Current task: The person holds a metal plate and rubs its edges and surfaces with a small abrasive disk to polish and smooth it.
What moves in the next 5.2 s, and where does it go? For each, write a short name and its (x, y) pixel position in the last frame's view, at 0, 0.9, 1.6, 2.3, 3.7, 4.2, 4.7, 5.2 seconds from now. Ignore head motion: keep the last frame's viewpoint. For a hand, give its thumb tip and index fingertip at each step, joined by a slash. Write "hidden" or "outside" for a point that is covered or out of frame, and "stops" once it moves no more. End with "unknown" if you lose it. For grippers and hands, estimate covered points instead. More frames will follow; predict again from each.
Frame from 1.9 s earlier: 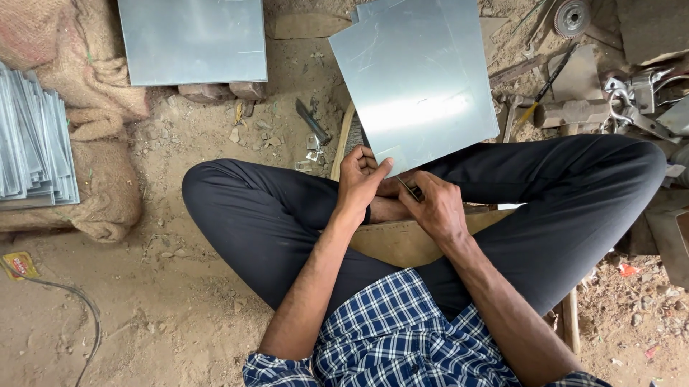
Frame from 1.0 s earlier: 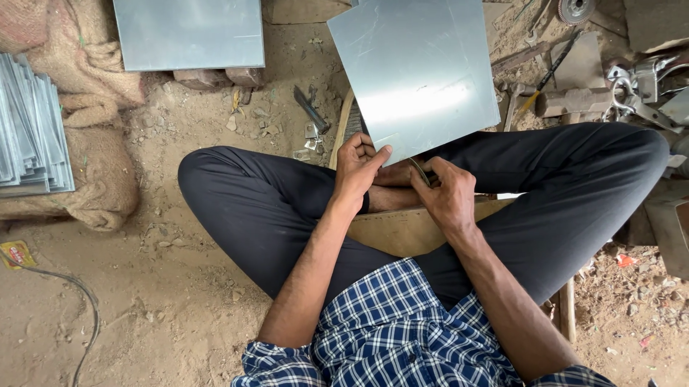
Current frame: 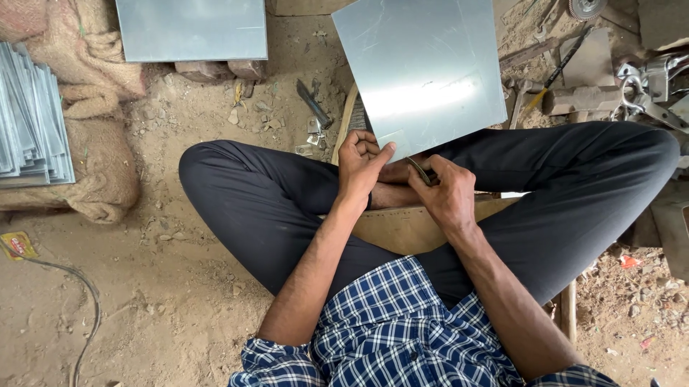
small green abrasive disk: (422, 172) (428, 169) (427, 169) (423, 170) (439, 143) (426, 133) (421, 126) (442, 143)
left hand: (392, 145)/(379, 142) (393, 145)/(381, 151) (395, 144)/(382, 151) (397, 144)/(383, 150) (399, 145)/(390, 155) (399, 143)/(389, 150) stops
right hand: (413, 169)/(427, 173) (417, 166)/(432, 171) (419, 167)/(435, 172) (415, 167)/(428, 171) (432, 139)/(441, 132) (415, 126)/(423, 125) (417, 124)/(422, 125) (433, 134)/(440, 128)

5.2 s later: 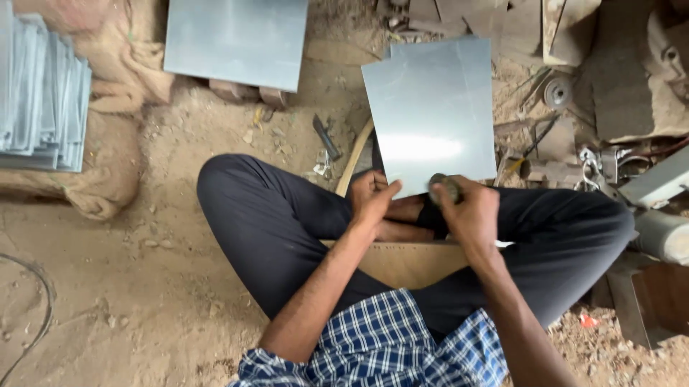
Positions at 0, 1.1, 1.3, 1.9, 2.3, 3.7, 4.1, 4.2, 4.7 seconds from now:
small green abrasive disk: (444, 189) (390, 171) (384, 173) (453, 162) (451, 156) stops
small square metal piece: (404, 184) (395, 186) (395, 184) (396, 176) (393, 171) (384, 169) stops
left hand: (400, 182)/(391, 186) (395, 182)/(384, 187) (394, 182)/(390, 179) (381, 168)/(385, 172) (387, 170)/(383, 164) (382, 167)/(376, 161) stops
right hand: (438, 180)/(444, 177) (399, 178)/(394, 172) (397, 176)/(390, 171) (450, 168)/(460, 144) (418, 240)/(404, 219) outside/(687, 386) unknown

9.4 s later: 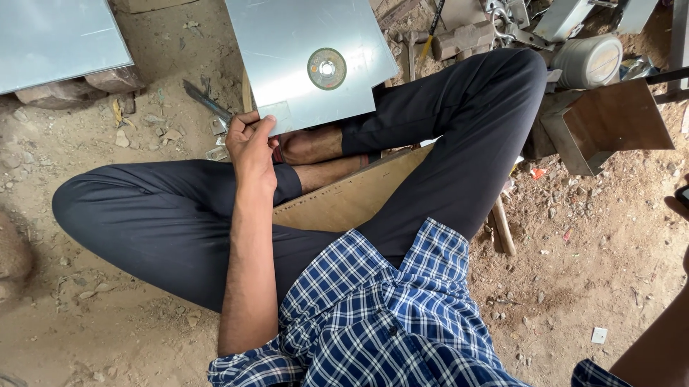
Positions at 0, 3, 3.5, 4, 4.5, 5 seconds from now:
black smartphone: (684, 197) hidden (686, 203) (680, 212) (674, 222) (671, 220)

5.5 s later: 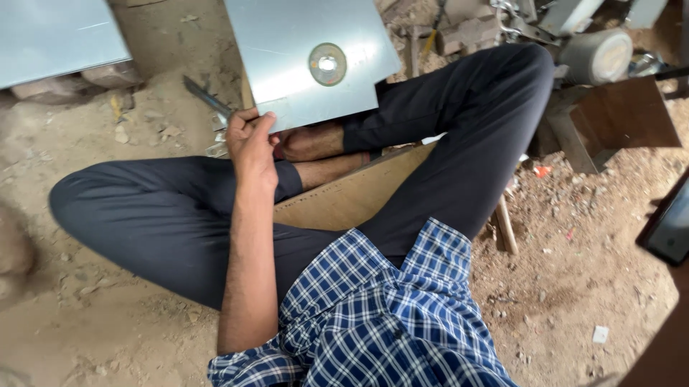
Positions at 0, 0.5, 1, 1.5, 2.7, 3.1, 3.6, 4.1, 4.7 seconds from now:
rectangular metal plate: (301, 40) (294, 62) (307, 88) (311, 87) (295, 45) (288, 44) (276, 16) (276, 18) (262, 27)
small green abrasive disk: (327, 63) (327, 63) (327, 63) (327, 63) (327, 63) (327, 63) (341, 94) (349, 59) (359, 14)
small square metal piece: (274, 114) (266, 120) (277, 120) (279, 119) (276, 120) (270, 122) (265, 112) (243, 114) (208, 115)
black smartphone: (670, 226) (596, 282) outside outside hidden hidden hidden hidden hidden
left hand: (271, 114)/(260, 111) (260, 119)/(252, 116) (268, 120)/(262, 118) (270, 121)/(263, 118) (270, 118)/(263, 117) (264, 118)/(257, 118) (253, 119)/(253, 114) (242, 115)/(246, 115) (206, 116)/(212, 106)
right hand: (680, 212)/(665, 200) (445, 353)/(397, 349) outside outside outside (265, 236)/(247, 224) (334, 104)/(325, 93) (339, 43)/(335, 38) (341, 6)/(342, 1)

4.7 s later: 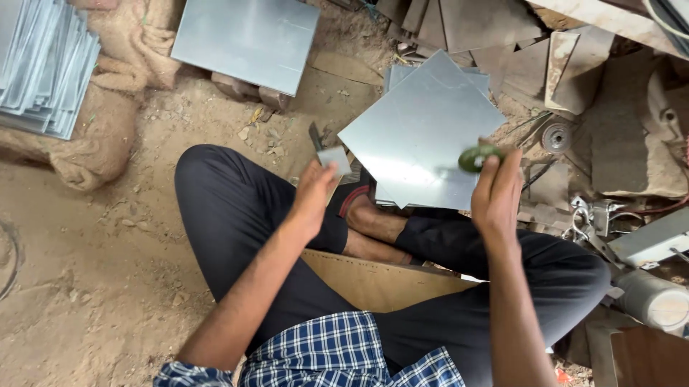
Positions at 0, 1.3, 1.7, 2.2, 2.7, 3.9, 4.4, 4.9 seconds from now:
rectangular metal plate: (421, 135) (437, 151) (437, 149) (437, 150) (438, 150) (435, 149) (431, 150) (427, 150)
small green abrasive disk: (481, 158) (523, 189) (522, 186) (523, 189) (525, 188) (525, 185) (474, 172) (403, 174)
small square metal piece: (334, 161) (377, 189) (383, 195) (384, 196) (384, 196) (379, 192) stops
left hand: (334, 162)/(339, 156) (371, 194)/(364, 181) (378, 197)/(371, 195) (377, 198)/(370, 196) (378, 198)/(370, 196) (362, 180)/(369, 188) (350, 173)/(362, 182) (350, 176)/(361, 183)
right hand: (490, 159)/(490, 154) (537, 192)/(534, 194) (535, 187)/(532, 190) (536, 190)/(532, 192) (537, 189)/(534, 192) (536, 185)/(530, 188) (483, 174)/(488, 167) (405, 173)/(409, 164)

